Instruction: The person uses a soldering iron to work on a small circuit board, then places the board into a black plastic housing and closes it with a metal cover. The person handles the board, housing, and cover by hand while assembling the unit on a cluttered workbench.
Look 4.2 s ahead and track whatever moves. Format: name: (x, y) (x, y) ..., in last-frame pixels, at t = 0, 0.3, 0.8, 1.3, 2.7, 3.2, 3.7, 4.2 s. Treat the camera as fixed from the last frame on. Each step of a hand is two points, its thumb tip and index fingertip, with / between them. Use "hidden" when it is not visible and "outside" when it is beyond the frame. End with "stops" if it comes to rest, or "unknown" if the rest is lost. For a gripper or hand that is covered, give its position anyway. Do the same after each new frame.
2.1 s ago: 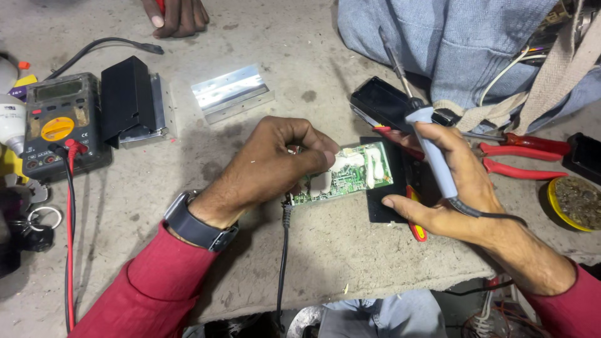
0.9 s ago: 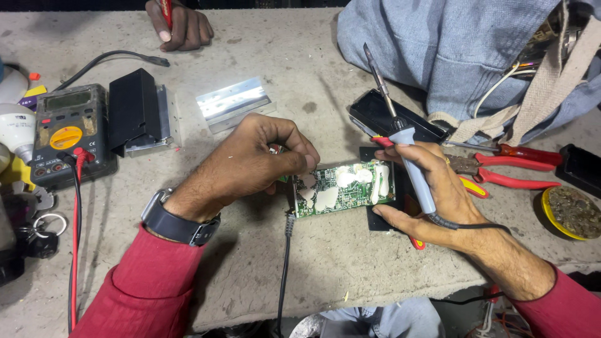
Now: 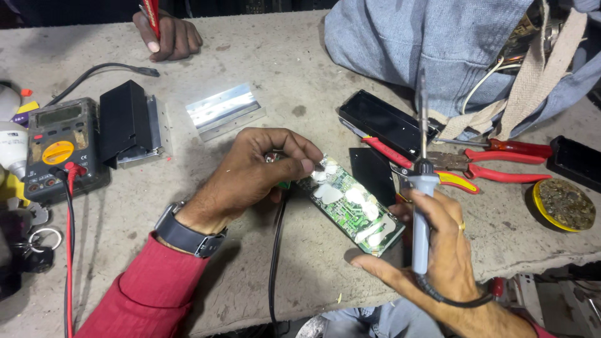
green circuit board with black cable: (351, 206) (366, 211) (393, 216) (408, 224) (461, 231) (470, 226) (386, 228) (415, 239)
soldering iron with gray-blue handle: (423, 188) (431, 209) (453, 211) (482, 216) (587, 144) (597, 153) (475, 182) (481, 204)
small green pack of solder wire: (277, 171) (286, 184) (337, 204) (363, 208) (403, 282) (405, 266) (330, 234) (394, 223)
left hand: (306, 165)/(306, 168) (313, 170)/(314, 174) (351, 169)/(357, 171) (388, 171)/(391, 177) (427, 246)/(429, 251) (429, 237)/(431, 241) (351, 203)/(352, 210) (434, 228)/(417, 230)
right hand: (361, 262)/(419, 193) (364, 259)/(430, 215) (372, 260)/(454, 216) (399, 262)/(484, 228) (498, 202)/(588, 147) (510, 214)/(600, 161) (421, 235)/(472, 185) (429, 251)/(482, 217)

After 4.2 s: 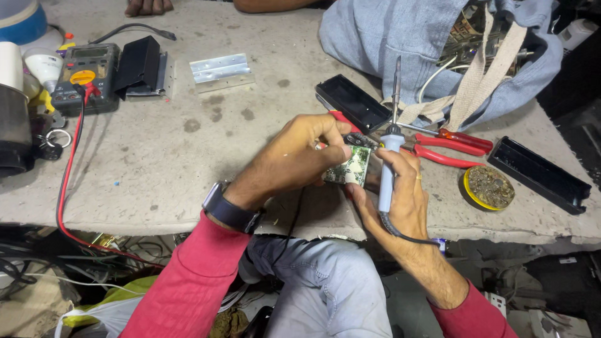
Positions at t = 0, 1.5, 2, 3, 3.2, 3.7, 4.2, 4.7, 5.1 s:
green circuit board with black cable: (338, 165) (328, 172) (308, 166) (305, 134) (309, 142) (309, 145) (285, 138) (284, 137) (289, 136)
soldering iron with gray-blue handle: (392, 146) (382, 136) (359, 130) (347, 107) (348, 114) (341, 115) (315, 112) (366, 129) (402, 185)
small green pack of solder wire: (320, 146) (302, 141) (270, 147) (293, 113) (294, 126) (282, 120) (268, 114) (275, 120) hidden
left hand: (348, 151)/(339, 157) (324, 150)/(312, 155) (298, 152)/(295, 156) (308, 122)/(299, 122) (306, 134)/(298, 132) (302, 138)/(302, 138) (281, 123)/(280, 125) (282, 125)/(281, 127) (288, 132)/(280, 132)
right hand: (355, 186)/(387, 152) (343, 197)/(378, 140) (330, 186)/(354, 129) (320, 156)/(339, 108) (319, 165)/(338, 117) (314, 171)/(334, 118) (293, 158)/(302, 114) (326, 168)/(364, 136) (405, 201)/(418, 193)

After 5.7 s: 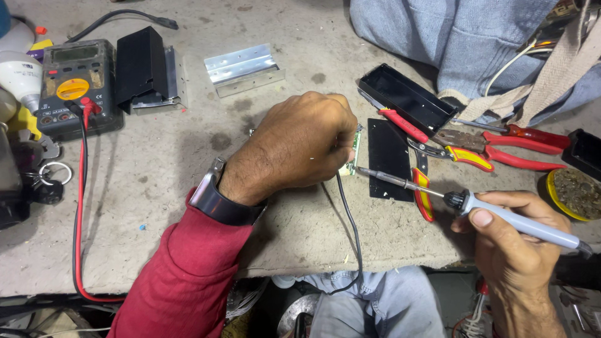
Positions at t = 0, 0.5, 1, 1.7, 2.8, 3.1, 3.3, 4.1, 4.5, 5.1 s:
green circuit board with black cable: (349, 158) (353, 158) (353, 157) (354, 158) (355, 157) (355, 157) (355, 157) (356, 158) (356, 158) (263, 138)

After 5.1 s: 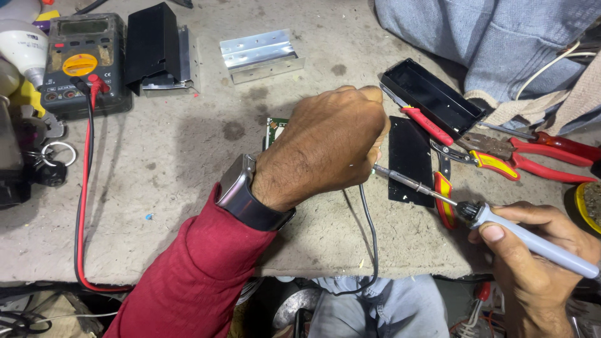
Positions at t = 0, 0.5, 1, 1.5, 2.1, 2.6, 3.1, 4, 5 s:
green circuit board with black cable: (277, 131) (375, 152) (375, 155) (352, 153) (355, 152) (351, 149) (320, 150) (342, 144) (343, 144)
soldering iron with gray-blue handle: (483, 216) (482, 216) (511, 213) (521, 220) (537, 226) (562, 236) hidden hidden outside
small green pack of solder wire: hidden hidden hidden (346, 112) (343, 113) (343, 108) (300, 131) (323, 133) (395, 152)
left hand: (360, 141)/(358, 139) (364, 137)/(358, 135) (365, 137)/(362, 135) (373, 122)/(361, 124) (370, 124)/(357, 129) (375, 114)/(361, 118) (337, 109)/(349, 111) (347, 100)/(348, 110) (362, 88)/(366, 69)
right hand: (492, 222)/(498, 219) (491, 221)/(497, 217) (528, 226)/(523, 220) (538, 233)/(526, 228) (541, 237)/(528, 232) (563, 246)/(551, 243) outside (522, 259)/(528, 252) (401, 169)/(427, 127)

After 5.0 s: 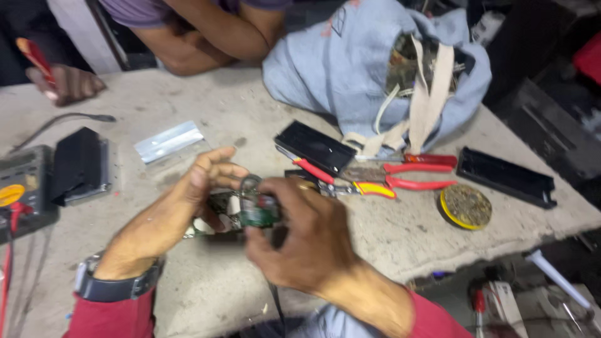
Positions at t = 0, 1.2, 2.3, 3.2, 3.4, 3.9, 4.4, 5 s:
green circuit board with black cable: (221, 215) (254, 182) (251, 201) (242, 206) (244, 205) (247, 195) stops
small green pack of solder wire: (258, 212) (401, 201) stops
left hand: (209, 173)/(236, 148) (227, 188)/(229, 106) (198, 176)/(207, 170) (229, 162)/(221, 163) (223, 211)/(232, 175) (221, 224)/(222, 186) (221, 226)/(217, 183) (219, 224)/(214, 180)
right hand: (260, 227)/(269, 189) (395, 213)/(411, 192) (276, 220)/(263, 173) (270, 225)/(262, 182) (271, 225)/(261, 183) (274, 222)/(267, 167) (278, 227)/(266, 170) (280, 226)/(268, 173)

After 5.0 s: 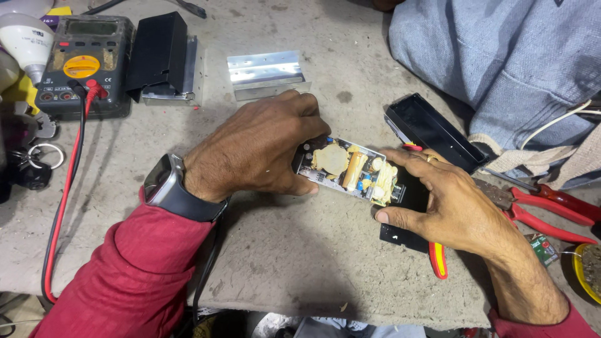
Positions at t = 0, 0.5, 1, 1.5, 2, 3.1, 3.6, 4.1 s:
green circuit board with black cable: (348, 170) (352, 168) (352, 168) (352, 166) (359, 161) stops
left hand: (308, 192)/(319, 140) (315, 194)/(329, 122) (309, 192)/(338, 111) (324, 188)/(347, 101) (343, 183)/(333, 115) (333, 108)/(301, 153) (331, 110)/(303, 153) (326, 103)/(302, 156)
right hand: (378, 222)/(381, 153) (375, 219)/(381, 153) (377, 218)/(382, 153) (376, 218)/(387, 154) (382, 211)/(385, 152) (419, 150)/(379, 164) (423, 148)/(380, 162) (426, 145)/(379, 160)

